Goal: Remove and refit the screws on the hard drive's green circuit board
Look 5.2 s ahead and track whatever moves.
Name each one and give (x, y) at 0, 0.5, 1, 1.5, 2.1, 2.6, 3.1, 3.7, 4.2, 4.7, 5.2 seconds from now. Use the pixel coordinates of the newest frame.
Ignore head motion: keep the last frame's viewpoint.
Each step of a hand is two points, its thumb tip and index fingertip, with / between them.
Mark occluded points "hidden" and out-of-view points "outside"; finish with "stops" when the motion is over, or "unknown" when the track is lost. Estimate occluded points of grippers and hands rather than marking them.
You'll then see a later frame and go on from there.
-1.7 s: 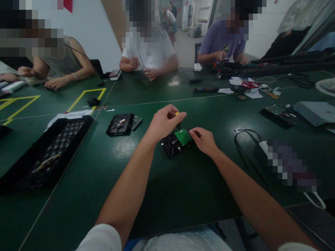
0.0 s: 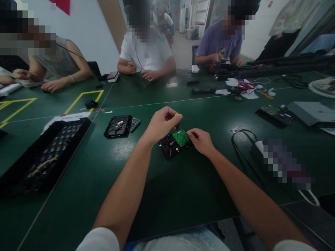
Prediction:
left hand: (182, 116)/(179, 117) (182, 113)/(185, 118) (182, 113)/(182, 116) (178, 112)/(179, 112) (187, 118)/(183, 117) (185, 116)/(181, 120) (179, 113)/(184, 116) (182, 113)/(184, 119) (187, 118)/(183, 120) (181, 114)/(185, 116) (187, 120)/(186, 119)

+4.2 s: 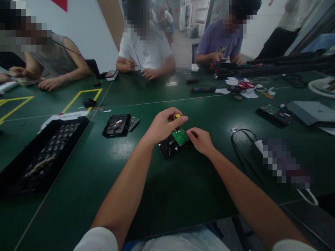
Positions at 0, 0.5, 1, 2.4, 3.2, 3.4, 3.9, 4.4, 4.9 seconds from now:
left hand: (187, 118)/(183, 119) (181, 113)/(184, 116) (187, 119)/(186, 118) (185, 118)/(181, 123) (187, 118)/(177, 120) (187, 118)/(177, 121) (181, 114)/(187, 112) (186, 119)/(182, 118) (186, 119)/(185, 117)

